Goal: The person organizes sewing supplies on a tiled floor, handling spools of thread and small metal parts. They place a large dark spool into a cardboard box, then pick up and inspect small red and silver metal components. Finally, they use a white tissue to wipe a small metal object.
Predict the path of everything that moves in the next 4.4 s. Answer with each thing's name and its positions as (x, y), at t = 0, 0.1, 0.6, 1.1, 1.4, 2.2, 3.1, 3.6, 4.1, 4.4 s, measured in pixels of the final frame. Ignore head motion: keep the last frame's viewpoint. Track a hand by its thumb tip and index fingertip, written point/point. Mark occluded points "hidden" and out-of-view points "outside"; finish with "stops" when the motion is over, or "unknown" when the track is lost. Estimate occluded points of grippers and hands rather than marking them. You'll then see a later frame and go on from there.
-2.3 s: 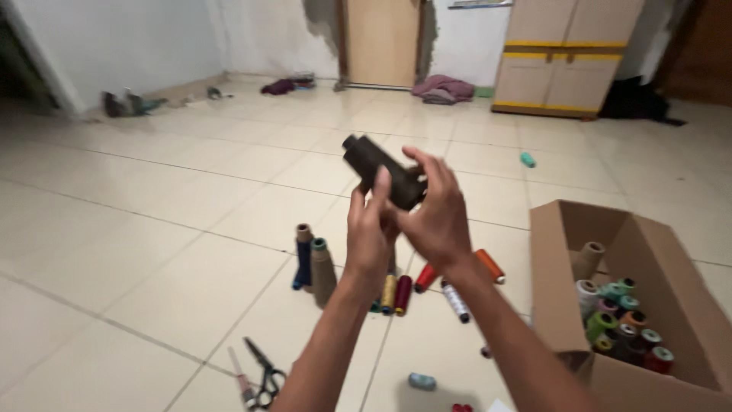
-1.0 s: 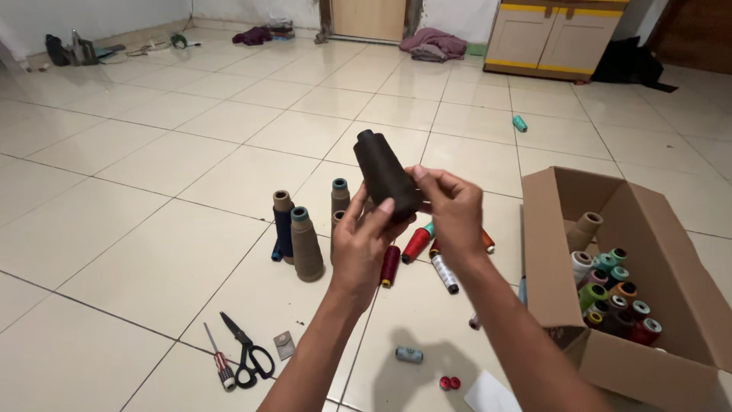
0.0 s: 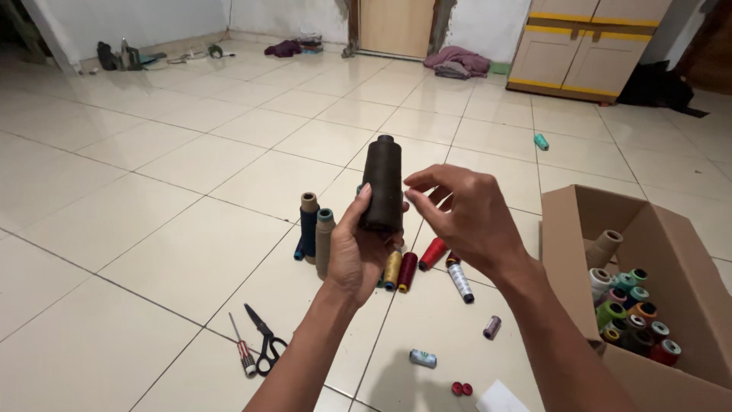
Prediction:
large dark thread spool: (382, 184) (382, 184) (381, 183) (384, 185) (378, 187) (367, 196) (363, 185) (382, 193) (389, 199) (397, 202)
left hand: (363, 189)/(390, 194) (361, 189)/(389, 194) (365, 192)/(382, 196) (374, 195)/(386, 192) (361, 192)/(389, 194) (362, 194)/(369, 200) (395, 197)/(364, 187) (416, 214)/(379, 201) (420, 220)/(377, 205) (415, 231)/(378, 204)
right hand: (409, 195)/(409, 182) (411, 191)/(410, 178) (404, 204)/(403, 194) (412, 199)/(414, 196) (422, 210)/(434, 216) (388, 222)/(394, 214) (431, 198)/(431, 170) (397, 205)/(401, 193) (408, 203)/(414, 198) (421, 184)/(430, 176)

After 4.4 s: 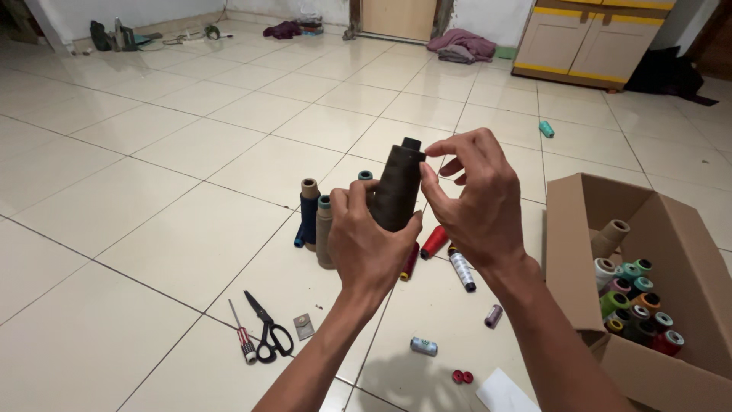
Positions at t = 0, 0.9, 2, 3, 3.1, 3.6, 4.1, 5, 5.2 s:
large dark thread spool: (398, 187) (372, 179) (373, 181) (377, 188) (376, 189) (377, 198) (384, 204) (365, 203) (355, 207)
left hand: (417, 216)/(378, 188) (383, 185)/(389, 200) (345, 175)/(388, 189) (354, 182)/(394, 182) (354, 184)/(386, 181) (353, 186)/(392, 196) (345, 198)/(389, 202) (344, 190)/(367, 200) (345, 187)/(361, 200)
right hand: (423, 167)/(432, 158) (435, 166)/(452, 203) (390, 182)/(394, 179) (374, 189)/(385, 159) (376, 189)/(382, 162) (417, 159)/(417, 152) (410, 172)/(414, 166) (388, 208)/(396, 208) (401, 193)/(406, 189)

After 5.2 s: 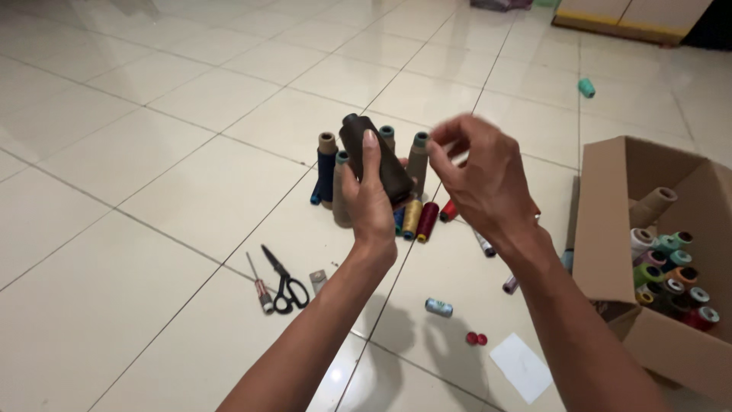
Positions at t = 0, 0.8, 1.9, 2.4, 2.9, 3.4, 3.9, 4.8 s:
large dark thread spool: (377, 159) (358, 161) (376, 151) (364, 173) (359, 174) (369, 174) (379, 180) (389, 177)
left hand: (368, 136)/(383, 153) (355, 148)/(367, 159) (359, 127)/(378, 136) (316, 96)/(326, 127) (294, 95)/(328, 117) (306, 112)/(332, 138) (320, 113)/(349, 149) (368, 127)/(380, 129)
right hand: (430, 144)/(435, 141) (364, 160)/(370, 189) (381, 144)/(377, 166) (352, 189)/(367, 173) (381, 157)/(362, 186) (359, 212)/(378, 156) (369, 184)/(378, 185) (410, 157)/(395, 172)

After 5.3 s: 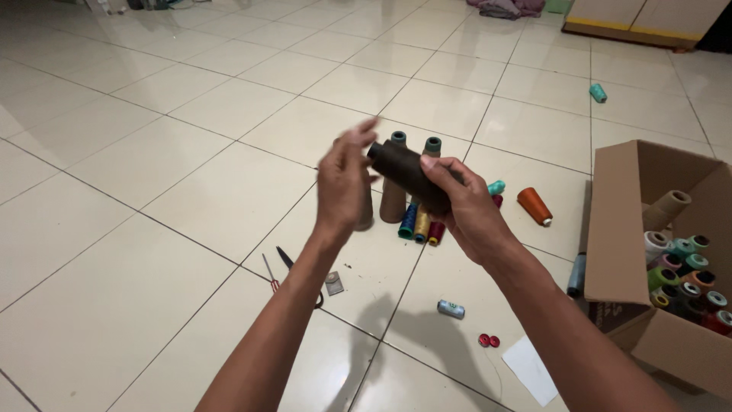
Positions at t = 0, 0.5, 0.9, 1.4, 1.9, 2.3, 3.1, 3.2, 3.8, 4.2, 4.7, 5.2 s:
large dark thread spool: (411, 176) (414, 176) (416, 171) (383, 199) (379, 200) (363, 189) (368, 195) (370, 199) (362, 209) (366, 199) stops
left hand: (354, 134)/(373, 121) (383, 147)/(363, 124) (349, 134)/(335, 125) (380, 145)/(378, 152) (385, 144)/(387, 134) (360, 134)/(357, 132) (384, 137)/(389, 137) (391, 144)/(387, 146) (373, 154)/(364, 142) (363, 124)/(356, 109) (367, 133)/(355, 122) (365, 145)/(356, 134)
right hand: (429, 160)/(420, 173) (425, 162)/(416, 168) (426, 157)/(421, 169) (400, 175)/(377, 192) (386, 198)/(364, 224) (401, 172)/(379, 186) (359, 227)/(354, 236) (353, 241)/(361, 243) (348, 247)/(359, 251) (385, 183)/(350, 227) (346, 222)/(355, 237) (359, 224)/(359, 224)

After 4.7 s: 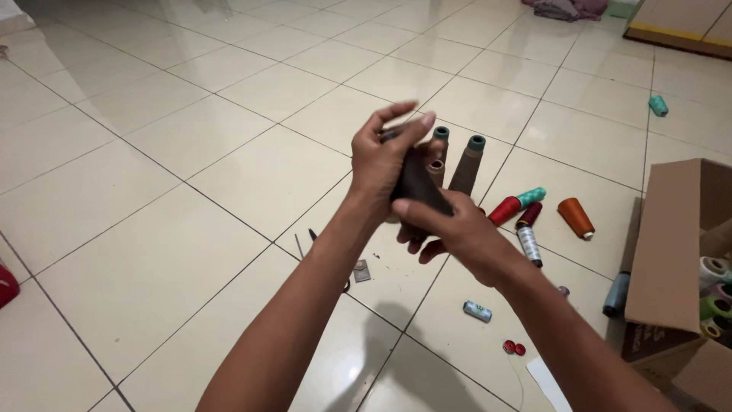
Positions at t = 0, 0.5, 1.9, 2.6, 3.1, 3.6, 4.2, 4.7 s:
large dark thread spool: (417, 183) (419, 185) (492, 160) (470, 164) (466, 169) (458, 182) (509, 157) (534, 177)
left hand: (429, 117)/(415, 105) (423, 130)/(413, 118) (447, 147)/(439, 135) (454, 141)/(456, 126) (453, 146)/(445, 161) (451, 167)/(459, 144) (496, 137)/(514, 152) (525, 149)/(540, 179)
right hand: (399, 204)/(402, 221) (411, 208)/(405, 209) (514, 158)/(492, 170) (468, 178)/(472, 161) (451, 193)/(466, 158) (481, 156)/(442, 200) (520, 142)/(510, 138) (572, 141)/(561, 144)

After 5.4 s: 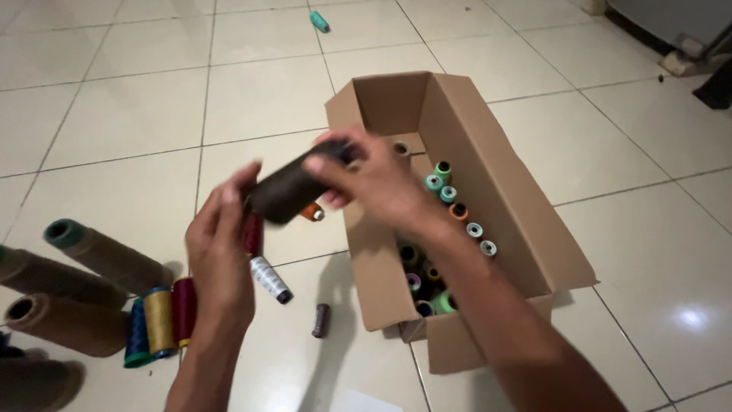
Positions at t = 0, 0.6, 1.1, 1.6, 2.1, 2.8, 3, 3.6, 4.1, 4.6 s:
large dark thread spool: (297, 184) (445, 100) (433, 135) (418, 147) (417, 155) (414, 166) (414, 166) (414, 166) (414, 166) hidden
left hand: (230, 187)/(253, 168) (368, 137)/(360, 111) (354, 138)/(347, 127) (354, 145)/(349, 134) (346, 156)/(345, 143) (266, 213)/(261, 184) (197, 249)/(189, 213) outside outside outside
right hand: (310, 161)/(316, 144) (453, 89)/(471, 79) (434, 128)/(447, 112) (415, 154)/(421, 137) (417, 161)/(419, 139) (412, 113)/(427, 95) (364, 129)/(379, 106) (101, 240)/(104, 200) outside outside

